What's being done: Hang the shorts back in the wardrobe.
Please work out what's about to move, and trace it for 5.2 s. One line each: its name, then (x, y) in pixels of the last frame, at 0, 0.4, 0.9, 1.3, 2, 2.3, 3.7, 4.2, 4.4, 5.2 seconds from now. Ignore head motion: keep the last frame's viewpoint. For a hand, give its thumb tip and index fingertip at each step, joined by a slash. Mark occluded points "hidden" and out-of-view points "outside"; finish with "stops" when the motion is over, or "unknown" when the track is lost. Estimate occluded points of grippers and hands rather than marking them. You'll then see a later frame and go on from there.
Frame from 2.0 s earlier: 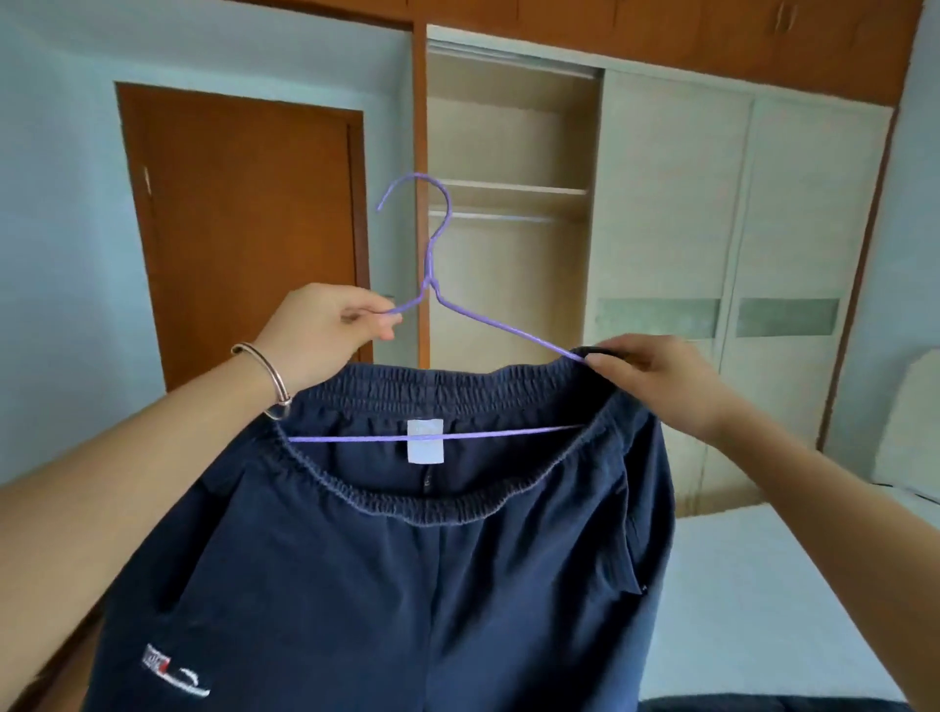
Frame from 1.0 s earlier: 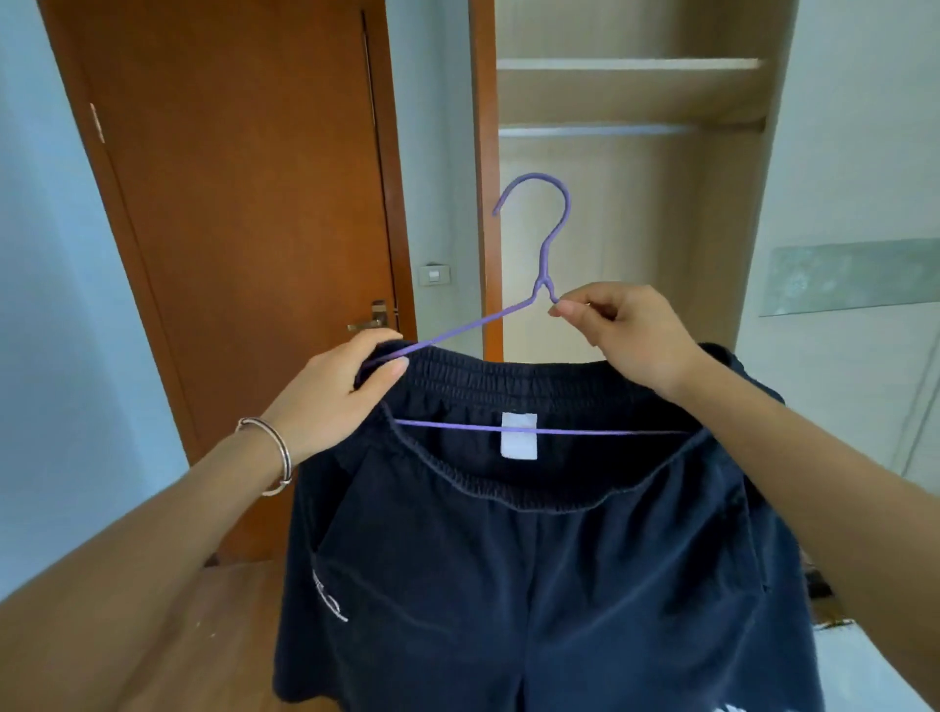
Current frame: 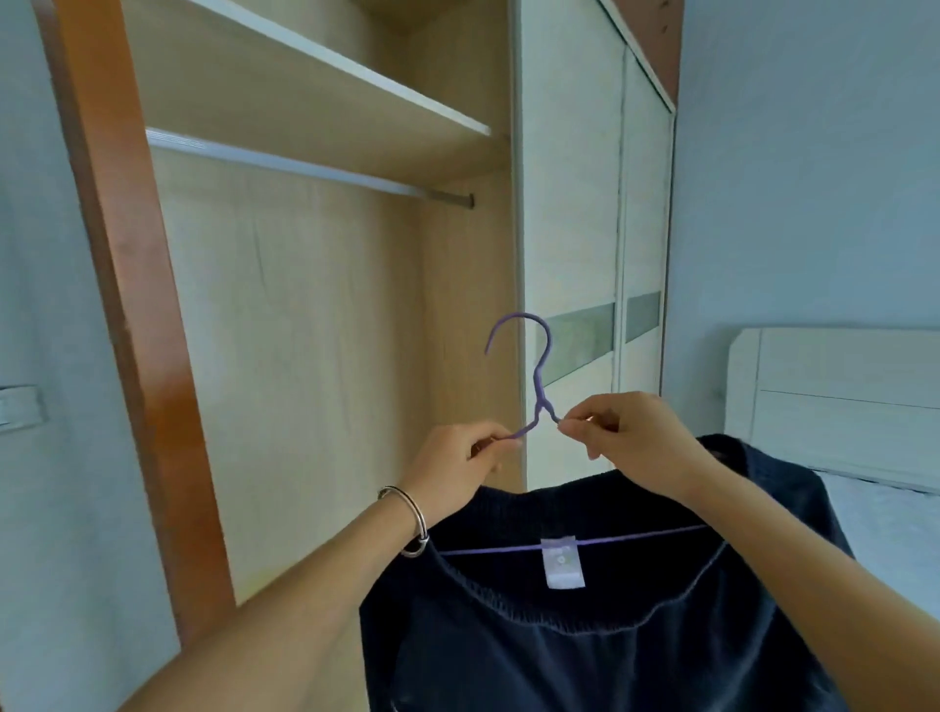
navy shorts on a purple hanger: (602, 653) (507, 494) (412, 371) (330, 318) (230, 324) (212, 351) (227, 376) (227, 376) hidden hidden
left hand: (517, 433)/(522, 443) (445, 320)/(451, 322) (373, 241)/(368, 248) (302, 192)/(290, 187) (224, 202)/(227, 210) (212, 213)/(218, 214) (325, 668)/(302, 675) outside outside unknown
right hand: (556, 412)/(557, 425) (578, 363)/(582, 357) (432, 280)/(432, 292) (330, 224)/(331, 239) (243, 222)/(238, 226) (224, 224)/(239, 231) (337, 585)/(342, 579) outside outside unknown

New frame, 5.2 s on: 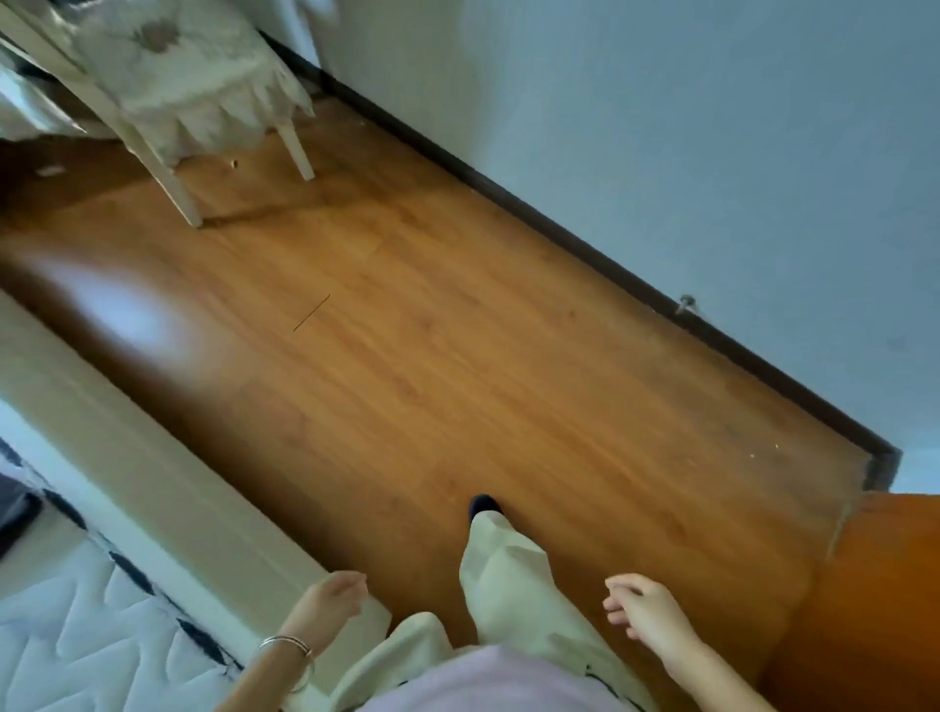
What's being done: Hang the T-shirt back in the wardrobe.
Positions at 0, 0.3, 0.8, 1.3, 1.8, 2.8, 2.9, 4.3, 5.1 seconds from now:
left hand: (357, 590)/(363, 587) (284, 592)/(291, 591) (120, 429)/(128, 429) outside outside outside outside outside outside
right hand: (612, 585)/(600, 593) (530, 441)/(527, 455) (287, 256)/(289, 263) (171, 131)/(172, 135) outside outside outside outside outside

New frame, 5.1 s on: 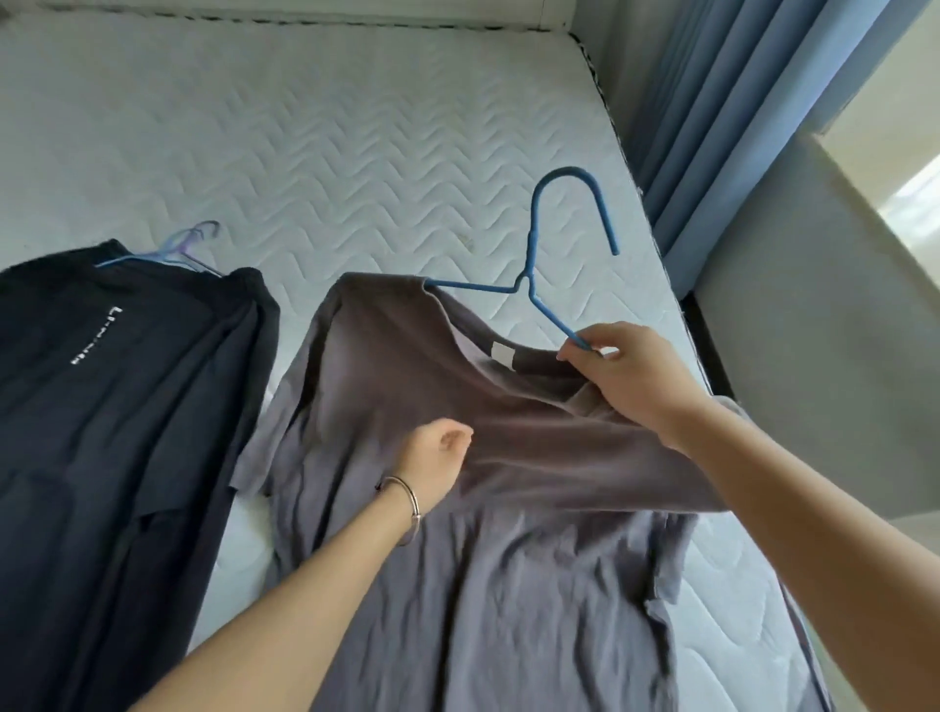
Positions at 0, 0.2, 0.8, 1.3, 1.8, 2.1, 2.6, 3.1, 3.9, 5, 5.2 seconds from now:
gray cat-print T-shirt on a blue hanger: (492, 558) (489, 668) hidden hidden hidden hidden hidden hidden hidden hidden hidden
left hand: (464, 435)/(477, 436) (465, 241)/(491, 286) unknown
right hand: (563, 341)/(549, 352) (501, 356)/(488, 390) unknown

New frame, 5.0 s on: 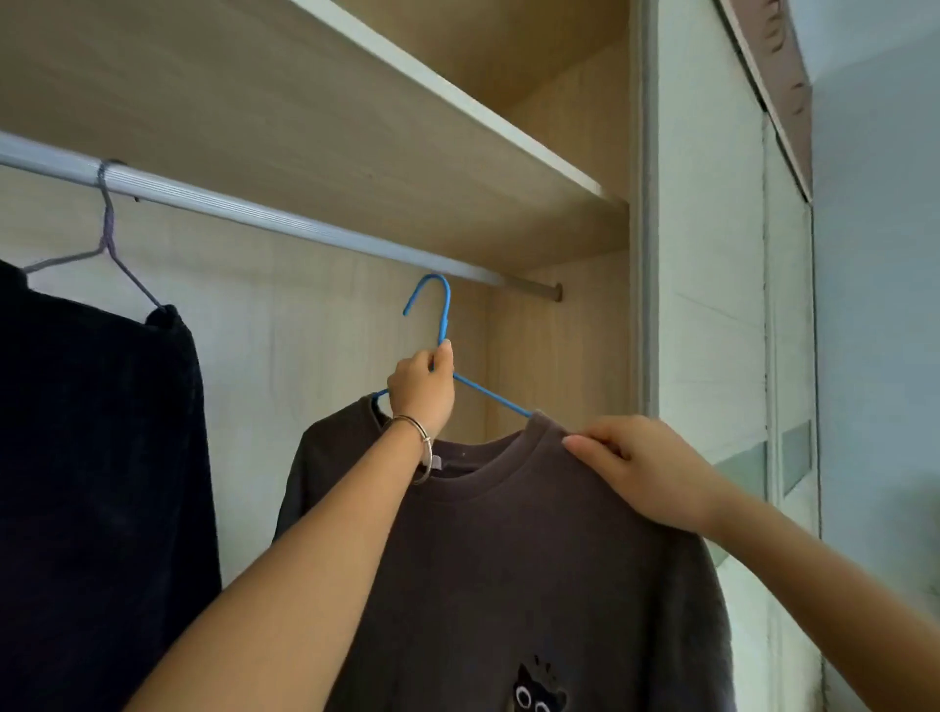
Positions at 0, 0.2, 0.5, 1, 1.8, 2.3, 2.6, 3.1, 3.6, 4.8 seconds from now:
gray cat-print T-shirt on a blue hanger: (499, 631) (481, 559) (469, 469) (477, 483) (480, 506) (482, 628) (482, 628) hidden hidden hidden
left hand: (443, 339)/(449, 369) (462, 326)/(453, 337) (473, 304)/(480, 301) (482, 344)/(479, 329) (479, 656)/(477, 642) unknown
right hand: (559, 431)/(579, 469) (535, 364)/(552, 402) (503, 310)/(507, 337) (506, 340)/(505, 350) (534, 579)/(539, 569) outside unknown

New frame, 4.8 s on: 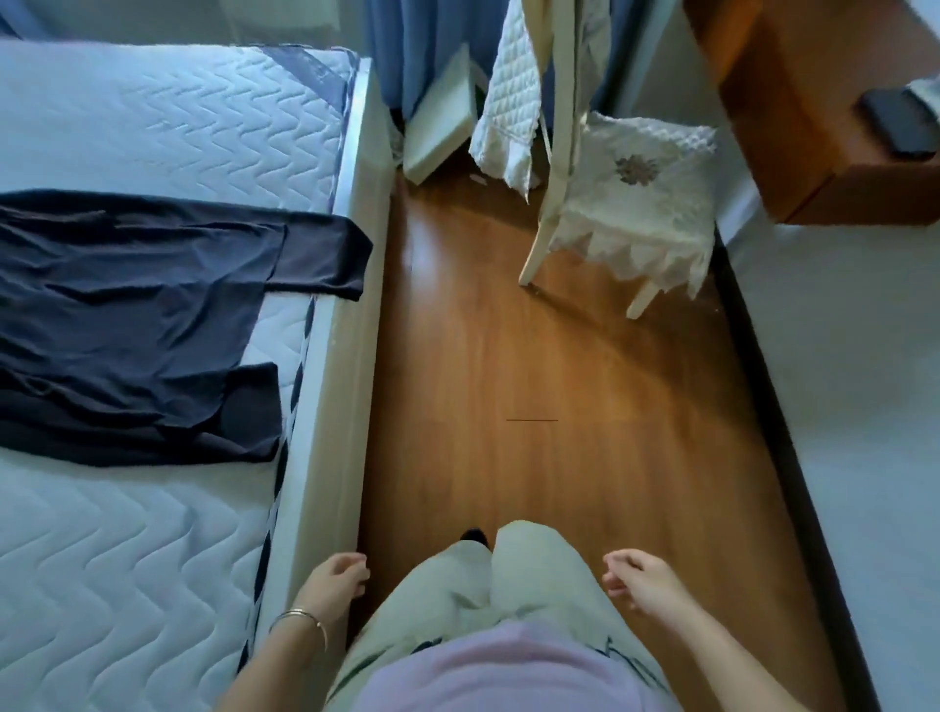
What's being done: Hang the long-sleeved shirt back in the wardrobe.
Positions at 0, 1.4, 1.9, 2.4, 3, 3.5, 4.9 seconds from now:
black Li-Ning shirt on a blue hanger: (103, 308) (103, 308) (103, 308) (94, 319) (64, 274) (43, 224) hidden
left hand: (368, 562)/(372, 555) (201, 351)/(209, 352) (12, 289)/outside (12, 297)/(6, 310) (9, 301)/(2, 307) outside unknown
right hand: (613, 566)/(607, 573) (320, 207)/(319, 213) (66, 197)/(79, 209) outside outside outside unknown

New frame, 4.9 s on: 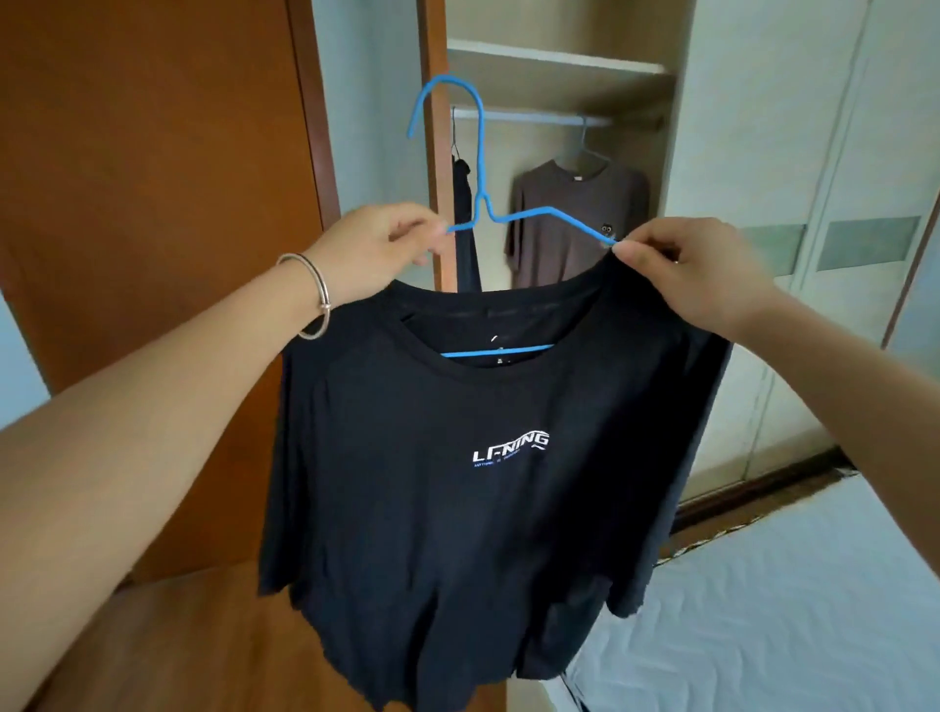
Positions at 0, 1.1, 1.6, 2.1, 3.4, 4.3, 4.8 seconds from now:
black Li-Ning shirt on a blue hanger: (477, 492) (524, 405) (556, 344) (561, 326) (564, 213) (567, 243) (567, 243)
left hand: (444, 225)/(450, 247) (506, 262)/(509, 274) (554, 221)/(556, 229) (572, 218)/(572, 233) (579, 140)/(579, 150) (554, 200)/(554, 207) unknown
right hand: (618, 239)/(613, 251) (589, 279)/(587, 286) (608, 242)/(606, 248) (595, 236)/(597, 250) (577, 153)/(575, 165) (579, 198)/(576, 198) unknown

